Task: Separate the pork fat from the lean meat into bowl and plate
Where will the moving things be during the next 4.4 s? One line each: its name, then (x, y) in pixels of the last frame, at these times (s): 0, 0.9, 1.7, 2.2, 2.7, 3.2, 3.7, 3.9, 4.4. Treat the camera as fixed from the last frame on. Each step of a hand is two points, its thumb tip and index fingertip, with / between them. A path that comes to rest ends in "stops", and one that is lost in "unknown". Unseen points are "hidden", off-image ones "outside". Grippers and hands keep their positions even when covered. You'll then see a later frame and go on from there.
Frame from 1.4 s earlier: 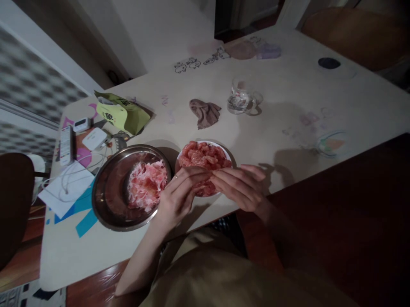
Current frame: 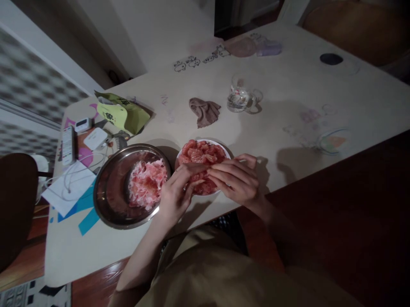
left hand: (198, 181)/(206, 171) (199, 180)/(202, 172) (210, 176)/(206, 166) (212, 179)/(210, 175) (208, 174)/(208, 171) (204, 170)/(204, 158) (204, 173)/(202, 164) (206, 175)/(204, 166) (202, 175)/(201, 168)
right hand: (212, 174)/(207, 173) (211, 173)/(210, 173) (210, 166)/(207, 168) (218, 172)/(209, 174) (219, 174)/(213, 180) (212, 170)/(207, 169) (208, 172)/(204, 169) stops

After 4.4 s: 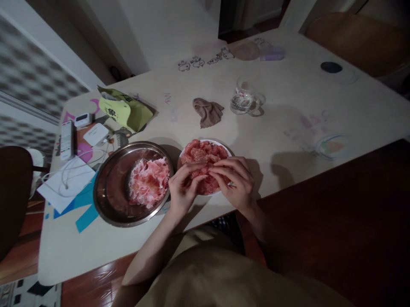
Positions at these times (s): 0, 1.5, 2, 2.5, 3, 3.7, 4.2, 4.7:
small chunk of raw pork: (207, 171) (208, 174) (208, 174) (207, 173) (206, 174) (202, 144) hidden hidden
small scrap of pork fat: hidden hidden hidden hidden (215, 173) (232, 161) (234, 160) (227, 165)
left hand: (206, 175)/(205, 168) (207, 176)/(207, 171) (207, 175)/(206, 170) (204, 173)/(203, 168) (203, 175)/(202, 172) (203, 144)/(203, 138) (206, 151)/(211, 148) (209, 166)/(215, 159)
right hand: (214, 171)/(208, 171) (213, 172)/(209, 176) (212, 173)/(208, 177) (213, 173)/(211, 175) (216, 175)/(215, 173) (235, 163)/(234, 163) (237, 162)/(235, 163) (229, 166)/(227, 166)

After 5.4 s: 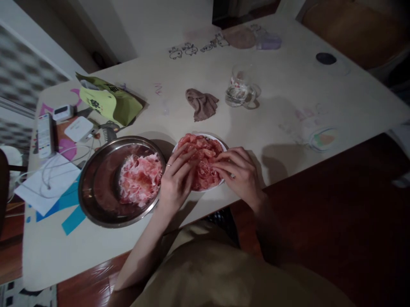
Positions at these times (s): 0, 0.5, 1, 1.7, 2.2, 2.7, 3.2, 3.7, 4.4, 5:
small scrap of pork fat: (211, 165) (212, 167) (210, 160) (117, 195) hidden hidden hidden hidden hidden hidden
left hand: (194, 169)/(204, 161) (187, 175)/(197, 168) (161, 183)/(165, 174) (93, 213)/(86, 204) (114, 206)/(111, 196) (160, 190)/(165, 180) (207, 176)/(212, 165) (209, 174)/(212, 163) (211, 174)/(213, 158) (210, 172)/(210, 163)
right hand: (215, 165)/(210, 166) (216, 166)/(211, 170) (211, 160)/(211, 162) (121, 201)/(123, 203) (127, 200)/(130, 203) (203, 167)/(194, 166) (216, 165)/(211, 161) (222, 166)/(211, 163) (218, 170)/(211, 167) (218, 169)/(215, 169)

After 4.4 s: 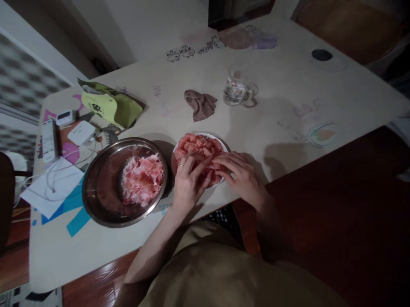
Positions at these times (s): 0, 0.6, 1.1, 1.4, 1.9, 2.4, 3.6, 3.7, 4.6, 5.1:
pink pork piece with fat: (212, 166) (212, 168) (211, 168) (211, 166) (209, 166) (210, 162) (197, 164) (199, 165) (200, 169) (205, 165)
left hand: (211, 172)/(213, 156) (210, 170)/(210, 161) (211, 172)/(208, 168) (210, 173)/(209, 167) (209, 171)/(209, 162) (208, 174)/(211, 157) (198, 169)/(195, 158) (199, 170)/(198, 158) (197, 172)/(198, 168) (194, 169)/(196, 166)
right hand: (218, 168)/(211, 165) (218, 166)/(215, 167) (218, 165)/(214, 164) (216, 163)/(217, 162) (215, 165)/(210, 162) (215, 163)/(212, 165) (202, 164)/(200, 164) (203, 164)/(200, 164) (203, 168)/(201, 170) (211, 161)/(208, 164)

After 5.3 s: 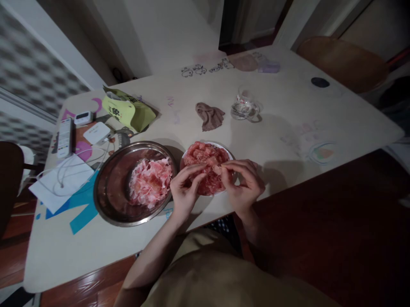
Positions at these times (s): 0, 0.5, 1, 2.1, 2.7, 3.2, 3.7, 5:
left hand: (205, 173)/(206, 169) (213, 176)/(216, 163) (211, 176)/(216, 172) (201, 170)/(212, 158) (194, 176)/(208, 161) (102, 184)/(102, 168) (102, 167)/(110, 156) (101, 167)/(107, 156)
right hand: (225, 166)/(223, 168) (225, 164)/(223, 166) (218, 169)/(216, 171) (235, 161)/(233, 161) (242, 162)/(240, 162) (187, 179)/(183, 181) (134, 184)/(135, 189) (131, 185)/(124, 180)

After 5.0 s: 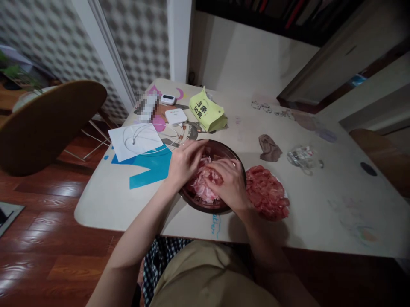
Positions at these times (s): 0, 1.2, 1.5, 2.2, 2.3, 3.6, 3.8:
small sliver of lean pork: (206, 171) (225, 164) (225, 164) (291, 182) (295, 180) hidden hidden
left hand: (204, 149)/(210, 143) (222, 169)/(225, 159) (220, 168)/(224, 151) (213, 161)/(220, 153) (213, 161)/(220, 154) (213, 160)/(222, 154) (213, 160)/(223, 154)
right hand: (206, 175)/(205, 168) (227, 166)/(226, 163) (231, 167)/(228, 165) (297, 187)/(295, 185) (301, 186)/(299, 184) (222, 183)/(225, 181) (217, 186)/(222, 182)

